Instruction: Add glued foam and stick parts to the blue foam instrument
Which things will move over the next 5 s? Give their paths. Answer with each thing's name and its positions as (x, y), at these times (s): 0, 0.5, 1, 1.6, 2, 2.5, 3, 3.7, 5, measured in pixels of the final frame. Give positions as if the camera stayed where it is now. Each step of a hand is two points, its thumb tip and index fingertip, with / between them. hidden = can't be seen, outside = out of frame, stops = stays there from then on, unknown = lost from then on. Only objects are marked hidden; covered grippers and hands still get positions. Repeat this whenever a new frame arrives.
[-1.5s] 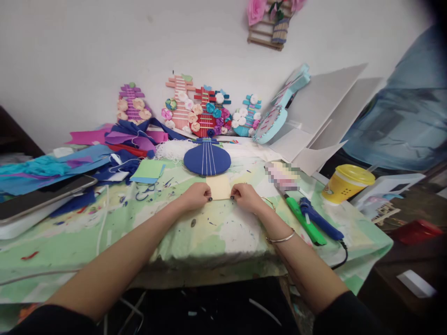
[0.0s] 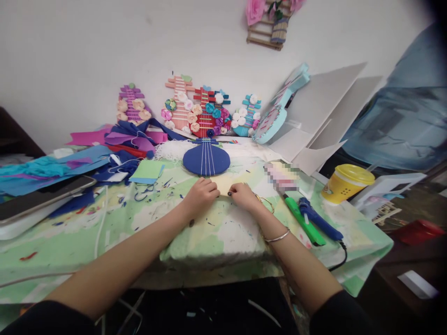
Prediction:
left hand: (218, 192)/(217, 197) (217, 191)/(214, 197) (216, 190)/(216, 195) (212, 194)/(214, 199) (212, 192)/(213, 197) (211, 191)/(213, 196) (210, 189)/(213, 195) (214, 187)/(213, 192) (210, 190)/(211, 196)
right hand: (231, 194)/(229, 197) (232, 194)/(228, 196) (224, 192)/(223, 196) (220, 196)/(222, 200) (225, 197)/(225, 198) (225, 195)/(226, 196) (225, 192)/(225, 193) (233, 191)/(230, 191) (227, 193)/(227, 195)

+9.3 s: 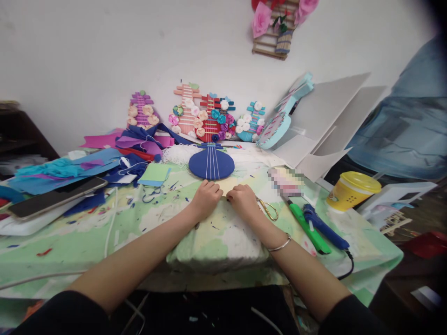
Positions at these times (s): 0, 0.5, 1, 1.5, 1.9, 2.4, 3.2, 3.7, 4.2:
left hand: (219, 192)/(219, 198) (223, 195)/(221, 201) (223, 194)/(222, 201) (224, 195)/(221, 200) (220, 196)/(220, 201) (217, 198)/(220, 202) (215, 198)/(216, 203) (212, 197)/(216, 203) (211, 197)/(214, 201)

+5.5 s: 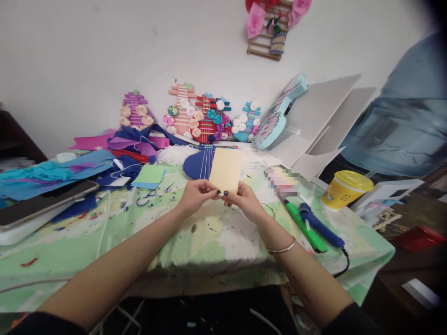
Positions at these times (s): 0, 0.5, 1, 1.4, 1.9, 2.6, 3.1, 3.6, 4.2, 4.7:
left hand: (221, 191)/(217, 191) (221, 191)/(217, 189) (220, 189)/(209, 189) (218, 188)/(209, 179) (216, 184)/(207, 182) (219, 187)/(217, 188) (220, 187)/(219, 195) (220, 186)/(218, 195) (222, 192)/(218, 199) (223, 190)/(220, 194)
right hand: (225, 193)/(228, 188) (224, 192)/(220, 197) (224, 191)/(223, 196) (227, 188)/(227, 192) (227, 188)/(226, 193) (227, 190)/(225, 194) (225, 192)/(223, 197) stops

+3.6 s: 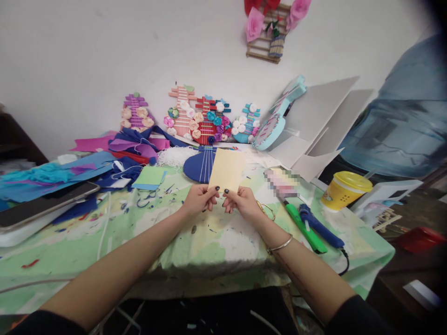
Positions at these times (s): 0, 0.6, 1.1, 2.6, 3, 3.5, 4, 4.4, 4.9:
left hand: (220, 187)/(218, 197) (222, 193)/(218, 200) (222, 191)/(220, 195) (220, 189)/(209, 187) (220, 188)/(209, 180) (216, 185)/(206, 177) (215, 185)/(210, 182) (215, 185)/(207, 185) (217, 189)/(209, 189)
right hand: (225, 192)/(224, 197) (224, 195)/(224, 201) (225, 194)/(226, 200) (224, 197)/(222, 200) (224, 197)/(220, 198) (228, 193)/(222, 188) (226, 192)/(222, 192) (227, 190)/(227, 186) (225, 193)/(223, 197)

